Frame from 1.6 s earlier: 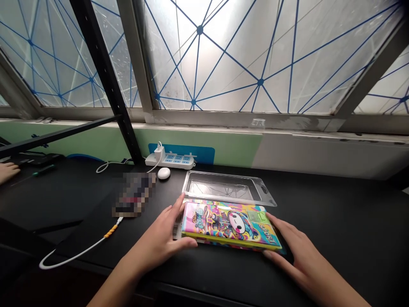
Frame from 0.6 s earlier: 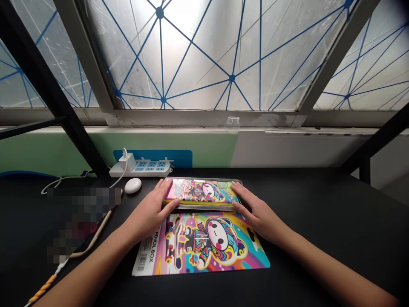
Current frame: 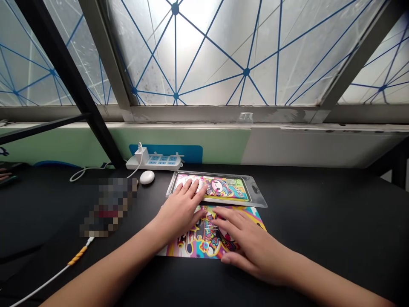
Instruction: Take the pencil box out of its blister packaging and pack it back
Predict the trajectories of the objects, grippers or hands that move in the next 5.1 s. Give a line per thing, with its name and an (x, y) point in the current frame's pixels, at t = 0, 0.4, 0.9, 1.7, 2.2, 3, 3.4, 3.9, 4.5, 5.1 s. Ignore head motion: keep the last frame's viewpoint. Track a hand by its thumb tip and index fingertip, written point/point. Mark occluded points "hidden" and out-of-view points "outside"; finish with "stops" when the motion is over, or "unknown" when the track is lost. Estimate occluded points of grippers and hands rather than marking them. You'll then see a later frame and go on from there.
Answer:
colorful cartoon pencil box: (211, 188) (195, 188) (195, 189) (185, 203) (188, 203) (188, 202) (188, 202) (189, 203) (191, 204) (200, 211)
printed cardboard backing card: (214, 232) (218, 243) (229, 255) (267, 214) (276, 218) (278, 216) (278, 215) (271, 216) (296, 222) (281, 230)
clear plastic blister tray: (216, 190) (199, 190) (197, 191) (188, 204) (192, 205) (192, 204) (193, 203) (194, 205) (197, 206) (203, 211)
left hand: (205, 210)/(208, 187) (192, 191)/(188, 193) (204, 193)/(202, 178) (204, 199)/(199, 195) stops
right hand: (222, 259)/(211, 224) (220, 234)/(218, 216) (228, 211)/(238, 210) (245, 192)/(251, 201) (253, 195)/(265, 202) (256, 192)/(267, 200) (257, 191)/(270, 200) (252, 190)/(261, 200) (250, 203)/(263, 204) (236, 203)/(246, 209)

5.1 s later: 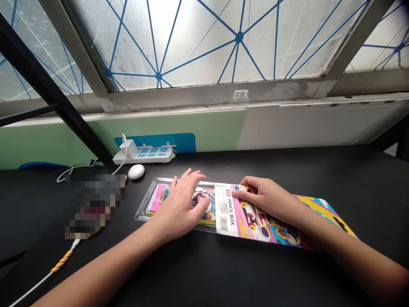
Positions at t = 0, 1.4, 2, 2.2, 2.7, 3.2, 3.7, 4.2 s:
colorful cartoon pencil box: (192, 203) hidden hidden hidden hidden (222, 181) (220, 190) (219, 193)
printed cardboard backing card: (280, 217) (224, 204) (228, 207) (229, 206) (229, 206) (220, 198) (222, 208) (222, 213)
clear plastic blister tray: (192, 206) hidden hidden hidden hidden (222, 177) (222, 190) (221, 194)
left hand: (208, 199)/(207, 182) (158, 161)/(173, 164) (176, 186)/(177, 167) (178, 180)/(177, 167) (183, 172)/(183, 171) (186, 179)/(165, 186) (194, 206)/(206, 186) (197, 209)/(200, 178)
right hand: (231, 192)/(242, 197) (171, 186)/(184, 183) (246, 179)/(251, 188) (246, 178)/(258, 188) (244, 189)/(259, 187) (249, 190)/(264, 186) (259, 208)/(236, 181) (247, 205)/(235, 189)

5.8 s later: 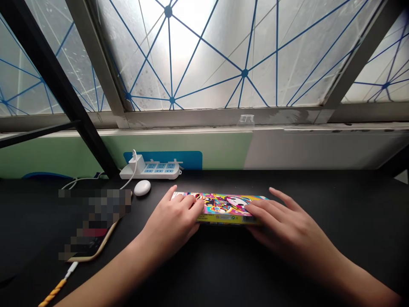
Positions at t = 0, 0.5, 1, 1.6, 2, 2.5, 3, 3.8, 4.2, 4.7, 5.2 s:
colorful cartoon pencil box: (217, 217) hidden hidden hidden hidden hidden hidden (194, 205) (197, 207) (197, 206) (200, 207)
printed cardboard backing card: (220, 206) (221, 212) (221, 214) (221, 214) (220, 214) (234, 218) (248, 216) (257, 214) (259, 215) (277, 216) (287, 216)
clear plastic blister tray: (220, 219) hidden hidden hidden hidden (177, 230) (183, 226) (195, 207) (197, 208) (200, 208) (203, 209)
left hand: (195, 219)/(201, 206) (210, 242)/(202, 209) (210, 243)/(206, 199) (208, 241)/(206, 196) (196, 203)/(190, 185) (183, 192)/(184, 194) (190, 198)/(187, 192) (167, 183)/(167, 176) (213, 218)/(205, 192) (213, 218)/(207, 195) (210, 216)/(206, 194)
right hand: (254, 219)/(246, 210) (248, 225)/(233, 213) (245, 235)/(228, 213) (251, 255)/(232, 211) (259, 257)/(238, 213) (249, 242)/(239, 208) (238, 246)/(226, 207) (249, 238)/(237, 204) (240, 241)/(226, 207) (244, 239)/(234, 208) (256, 222)/(237, 209)

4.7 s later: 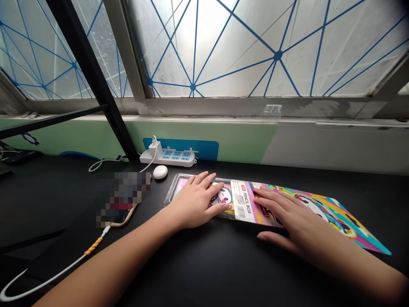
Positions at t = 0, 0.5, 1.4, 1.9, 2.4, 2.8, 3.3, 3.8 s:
colorful cartoon pencil box: (214, 194) (217, 195) (209, 189) (227, 197) stops
printed cardboard backing card: (300, 212) (311, 214) (321, 238) (247, 248) stops
clear plastic blister tray: (216, 197) (219, 198) (212, 190) (235, 199) stops
left hand: (231, 207)/(224, 185) (227, 205)/(222, 185) (217, 194)/(213, 178) (228, 205)/(234, 194) (218, 194)/(221, 191) (220, 197)/(222, 191) (220, 197)/(217, 188) (214, 189)/(208, 183)
right hand: (261, 230)/(252, 200) (274, 216)/(254, 202) (291, 251)/(258, 231) (194, 256)/(187, 234) (223, 215)/(223, 220) (234, 210)/(235, 190) stops

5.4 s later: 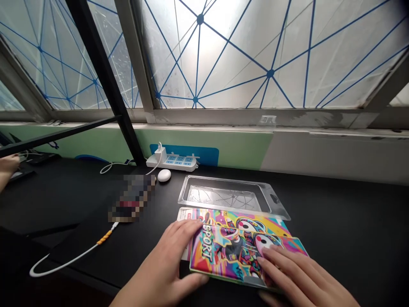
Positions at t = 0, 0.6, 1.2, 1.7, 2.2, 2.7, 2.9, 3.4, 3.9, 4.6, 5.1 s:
colorful cartoon pencil box: (246, 254) (235, 244) (245, 244) (244, 246) (238, 248) (233, 241) (232, 241) (233, 240) (236, 245) (239, 239) (231, 194)
left hand: (199, 276)/(204, 223) (195, 266)/(191, 209) (195, 261)/(195, 216) (193, 244)/(194, 222) (194, 240)/(194, 228) (193, 245)/(186, 209) (194, 248)/(184, 206) (193, 247)/(191, 212) (191, 246)/(189, 217) (193, 255)/(188, 210) (198, 205)/(193, 185)

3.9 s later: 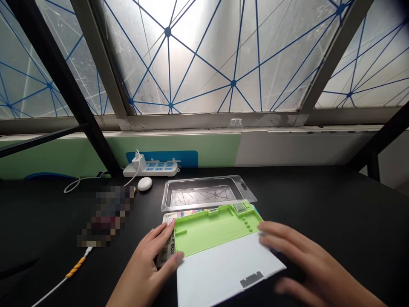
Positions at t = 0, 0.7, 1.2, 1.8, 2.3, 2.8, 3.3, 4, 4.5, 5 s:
colorful cartoon pencil box: (219, 239) (220, 232) (210, 192) (206, 191) (195, 191) (184, 191) (184, 202) (189, 208) (188, 207) (191, 209)
printed cardboard backing card: (171, 235) (171, 235) (171, 235) (171, 235) (220, 232) (225, 236) (259, 211) (268, 213) (271, 212) (267, 212)
clear plastic blister tray: (207, 193) (207, 193) (207, 193) (207, 193) (200, 189) (189, 188) (189, 200) (195, 205) stops
left hand: (177, 250)/(173, 222) (179, 258)/(171, 215) (180, 208)/(175, 189) (186, 201)/(182, 191) (193, 208)/(190, 189) (188, 198)/(184, 184) (193, 204)/(190, 192) (197, 214)/(194, 198) (198, 213)/(194, 199) (201, 215)/(199, 199)
right hand: (272, 279)/(257, 245) (262, 243)/(256, 214) (248, 203)/(243, 184) (234, 200)/(227, 190) (218, 234)/(214, 211) (228, 211)/(236, 211) (248, 188)/(254, 197) (244, 193)/(251, 200) (249, 192)/(258, 199) (247, 190)/(255, 198)

